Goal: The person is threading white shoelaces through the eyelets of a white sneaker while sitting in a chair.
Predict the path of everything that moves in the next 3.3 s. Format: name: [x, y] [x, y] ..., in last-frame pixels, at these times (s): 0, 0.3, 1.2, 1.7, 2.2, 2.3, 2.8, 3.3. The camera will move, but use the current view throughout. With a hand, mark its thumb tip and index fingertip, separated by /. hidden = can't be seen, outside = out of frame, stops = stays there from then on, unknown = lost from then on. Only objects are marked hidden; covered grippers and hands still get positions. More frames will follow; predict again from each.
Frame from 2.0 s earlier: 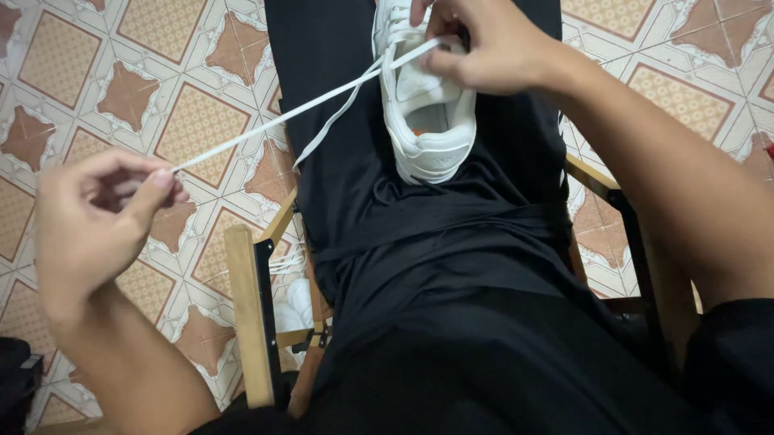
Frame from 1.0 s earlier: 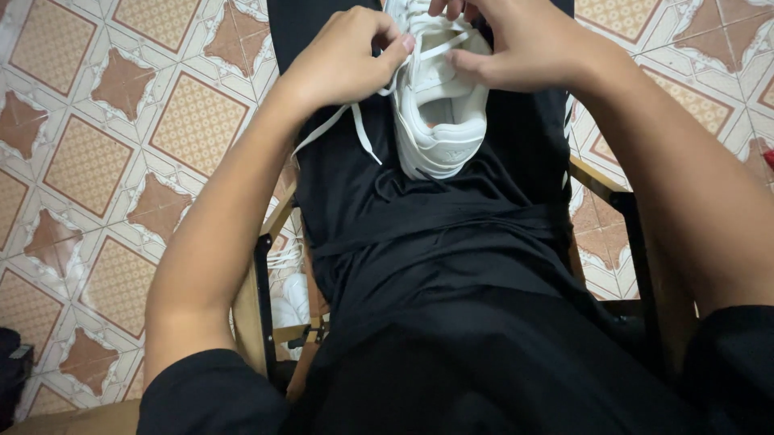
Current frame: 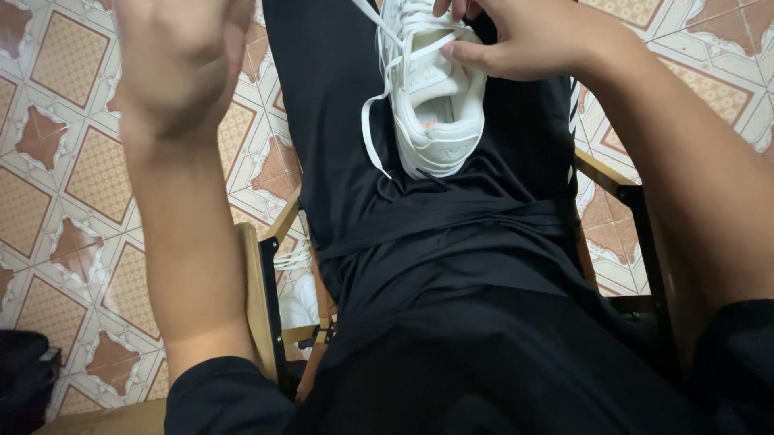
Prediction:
white sneaker: [435, 77] [436, 77] [429, 83] [432, 87] [428, 91] stops
white shoelace: [402, 41] [404, 40] [400, 51] [456, 46] [450, 48] [450, 48] [449, 44] [452, 41]
left hand: [323, 0]/[322, 21] [314, 8]/[305, 21] [401, 15]/[381, 23] [447, 53]/[460, 50] [437, 61]/[454, 24] [437, 62]/[455, 22] [457, 56]/[439, 71] [461, 53]/[451, 74]
right hand: [453, 50]/[443, 19] [459, 56]/[476, 28] [473, 70]/[483, 66] [477, 71]/[484, 70] [472, 72]/[477, 75] [471, 73]/[477, 75] [473, 72]/[485, 72] [475, 72]/[486, 68]

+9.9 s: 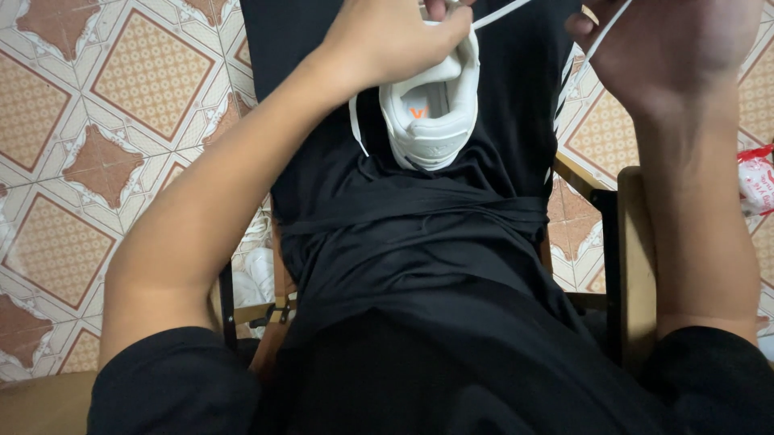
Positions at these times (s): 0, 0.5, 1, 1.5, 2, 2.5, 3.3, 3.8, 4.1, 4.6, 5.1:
white shoelace: hidden hidden [421, 22] [420, 24] [420, 31] [419, 42] [425, 46] [430, 34] [430, 30] [430, 26] [425, 18]
left hand: [460, 16]/[434, 25] [415, 52]/[398, 22] [391, 22]/[384, 53] [368, 35]/[362, 19] [374, 57]/[368, 20] [361, 69]/[339, 40] [364, 76]/[344, 59] [389, 3]/outside [397, 0]/outside outside [393, 0]/outside

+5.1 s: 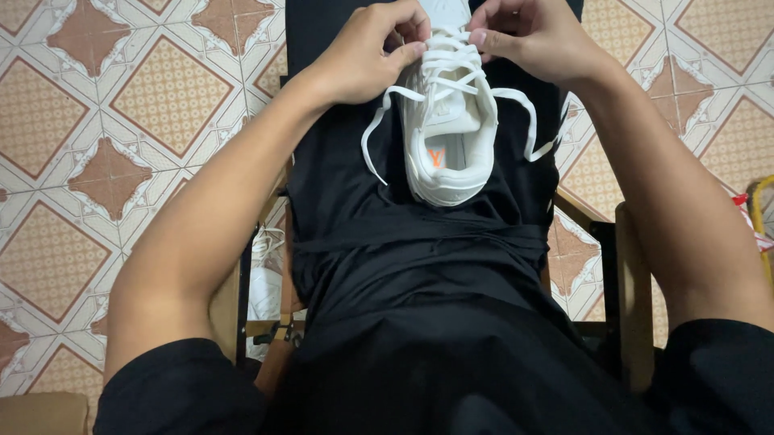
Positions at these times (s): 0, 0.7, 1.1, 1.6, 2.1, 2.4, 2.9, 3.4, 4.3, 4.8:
left hand: [425, 50]/[424, 47] [416, 59]/[415, 61] [414, 58]/[411, 60] [428, 62]/[413, 66] [427, 58]/[435, 57] [427, 59]/[430, 62] [409, 61]/[408, 63] [404, 60]/[402, 64] [407, 64]/[404, 66] [430, 74]/[438, 67]
right hand: [470, 42]/[471, 38] [475, 44]/[481, 49] [481, 45]/[485, 48] [475, 51]/[479, 47] [473, 53]/[468, 43] [475, 47]/[476, 48] [493, 41]/[494, 52] [504, 44]/[503, 54] [504, 44]/[508, 51] [484, 63]/[484, 66]

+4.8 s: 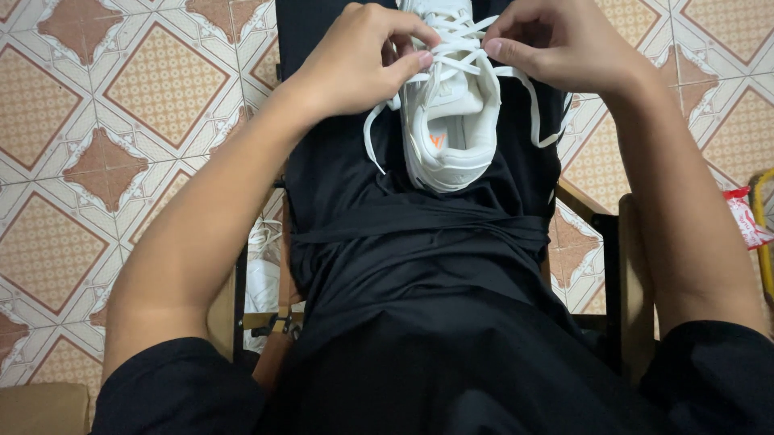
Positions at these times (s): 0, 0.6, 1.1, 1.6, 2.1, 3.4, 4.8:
left hand: [429, 59]/[438, 51] [434, 53]/[433, 56] [431, 51]/[428, 55] [420, 53]/[417, 56] [429, 52]/[426, 48] [410, 50]/[427, 28] [440, 62]/[437, 59]
right hand: [486, 47]/[486, 51] [477, 46]/[475, 47] [482, 43]/[480, 45] [504, 44]/[503, 52] [496, 38]/[502, 54] [500, 48]/[501, 27] [514, 53]/[488, 54]

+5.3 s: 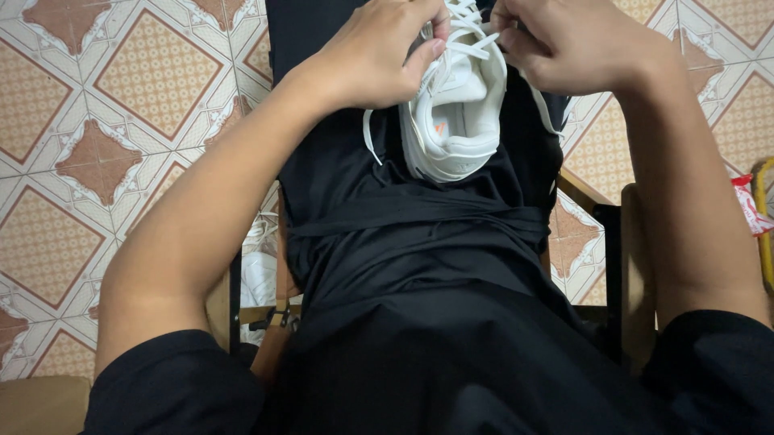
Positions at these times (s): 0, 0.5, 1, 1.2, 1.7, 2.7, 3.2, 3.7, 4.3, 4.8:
left hand: [436, 49]/[436, 40] [429, 42]/[430, 36] [430, 51]/[434, 40] [437, 48]/[437, 43] [441, 46]/[440, 43] [415, 44]/[417, 46] [424, 47]/[430, 41] [420, 48]/[418, 54] [401, 57]/[419, 55] [409, 69]/[397, 52]
right hand: [522, 42]/[510, 43] [534, 51]/[520, 38] [502, 37]/[497, 43] [503, 38]/[506, 49] [506, 21]/[514, 40] [493, 43]/[490, 51] [515, 46]/[497, 41] [509, 34]/[523, 54] [518, 58]/[501, 47] [531, 55]/[526, 57]

